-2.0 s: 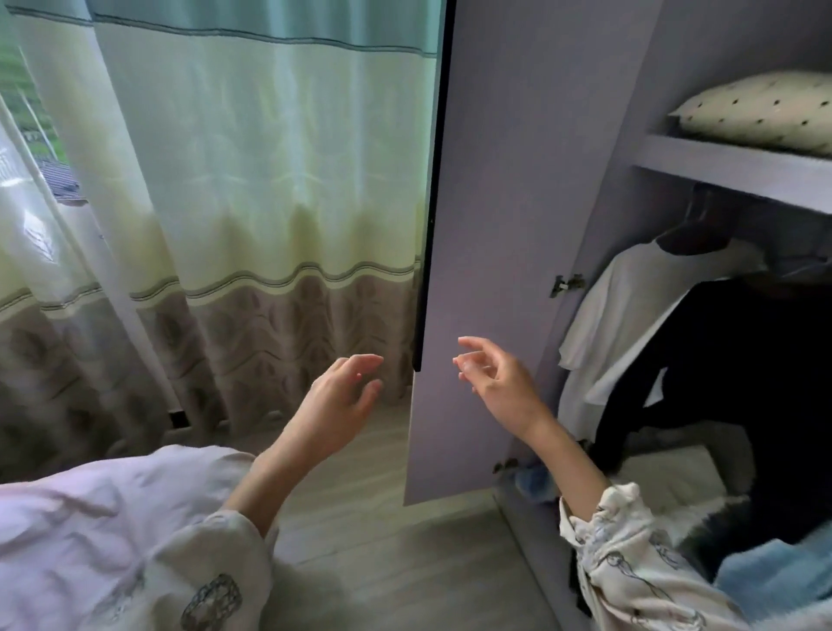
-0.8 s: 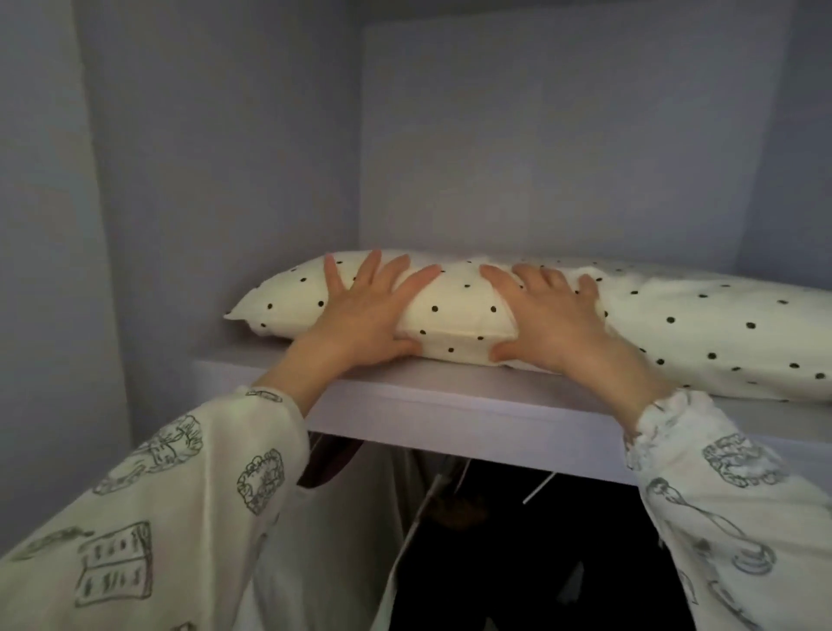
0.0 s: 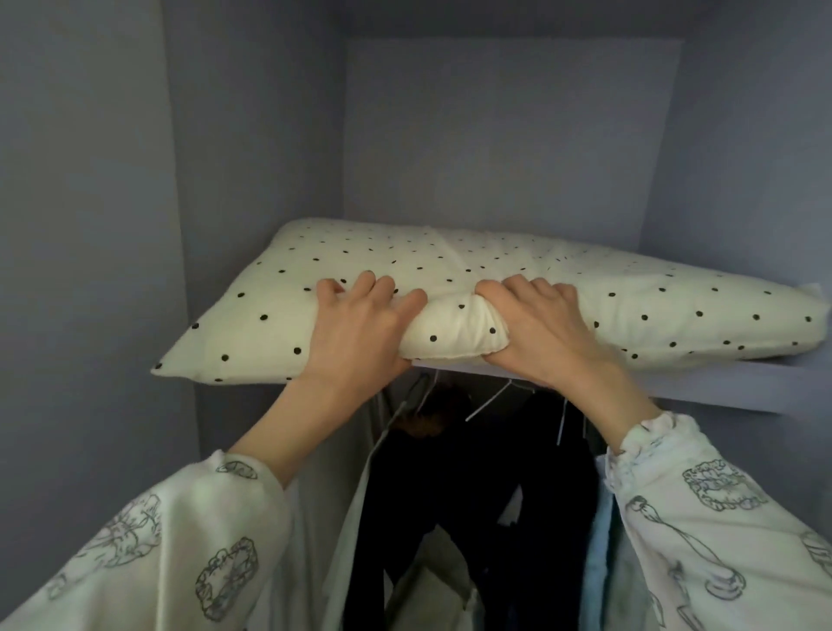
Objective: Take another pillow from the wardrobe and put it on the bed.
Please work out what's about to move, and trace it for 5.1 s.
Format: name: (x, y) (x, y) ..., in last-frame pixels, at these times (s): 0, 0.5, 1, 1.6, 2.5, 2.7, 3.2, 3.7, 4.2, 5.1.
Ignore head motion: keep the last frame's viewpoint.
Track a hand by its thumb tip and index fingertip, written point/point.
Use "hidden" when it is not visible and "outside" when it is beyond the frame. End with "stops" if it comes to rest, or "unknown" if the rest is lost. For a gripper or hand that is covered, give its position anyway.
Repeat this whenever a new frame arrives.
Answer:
cream polka-dot pillow: (487, 293) (510, 333) (477, 306) (482, 318) (483, 373) (478, 376) (498, 362) (507, 358) (504, 362) hidden
left hand: (400, 350)/(405, 306) (402, 463)/(385, 399) (374, 364)/(379, 316) (437, 267)/(425, 178) (391, 374)/(345, 341) (416, 316)/(403, 261) (427, 312)/(417, 263) (431, 315)/(402, 247) (433, 306)/(390, 231) outside
right hand: (474, 348)/(478, 296) (463, 403)/(473, 361) (457, 356)/(467, 313) (476, 309)/(491, 265) (430, 340)/(421, 267) (462, 287)/(459, 250) (563, 365)/(583, 327) (589, 370)/(689, 335) (607, 361)/(699, 325) outside

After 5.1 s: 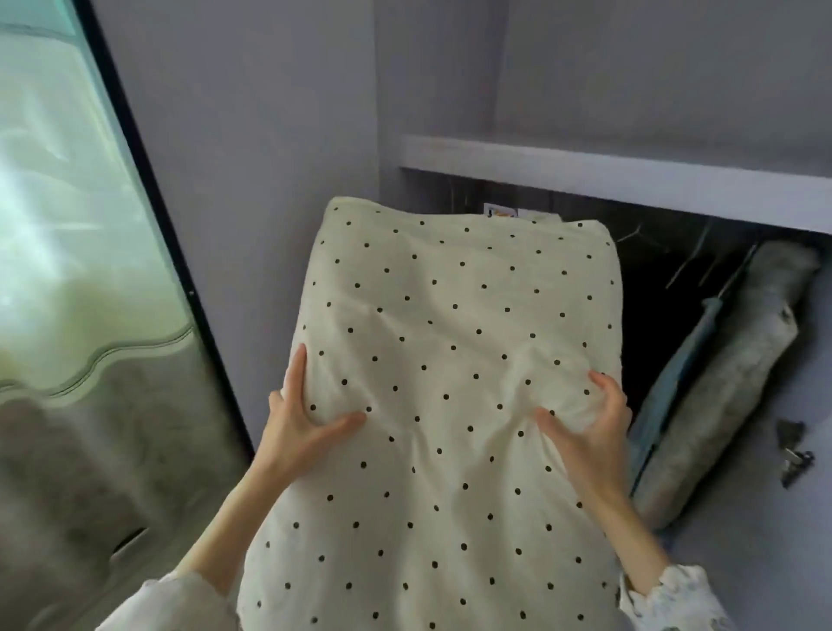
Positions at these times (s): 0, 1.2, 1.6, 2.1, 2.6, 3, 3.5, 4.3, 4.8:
cream polka-dot pillow: (449, 429) outside outside outside outside hidden hidden hidden hidden
left hand: (368, 415)/(301, 335) outside outside unknown
right hand: (530, 410)/(583, 370) outside/(26, 444) outside outside outside unknown

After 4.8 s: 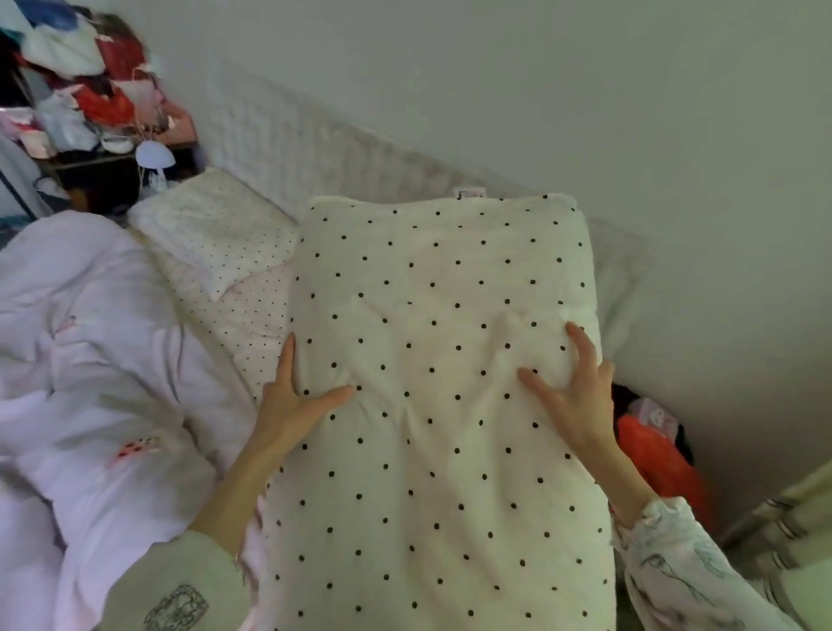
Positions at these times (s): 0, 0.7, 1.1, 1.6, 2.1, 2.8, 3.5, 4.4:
cream polka-dot pillow: (439, 416) (412, 315) (396, 311) (373, 334) (368, 326) (373, 325) stops
left hand: (356, 388)/(291, 330) (362, 311)/(296, 312) (357, 311)/(300, 319) (333, 336)/(305, 334) (320, 313)/(303, 330) (357, 371)/(334, 401) (382, 376)/(350, 398) (402, 353)/(373, 341)
right hand: (518, 366)/(569, 320) (435, 262)/(441, 229) (406, 262)/(404, 238) (385, 297)/(384, 280) (390, 291)/(401, 290) (439, 312)/(446, 325) (455, 319)/(471, 328) (420, 332)/(414, 318)

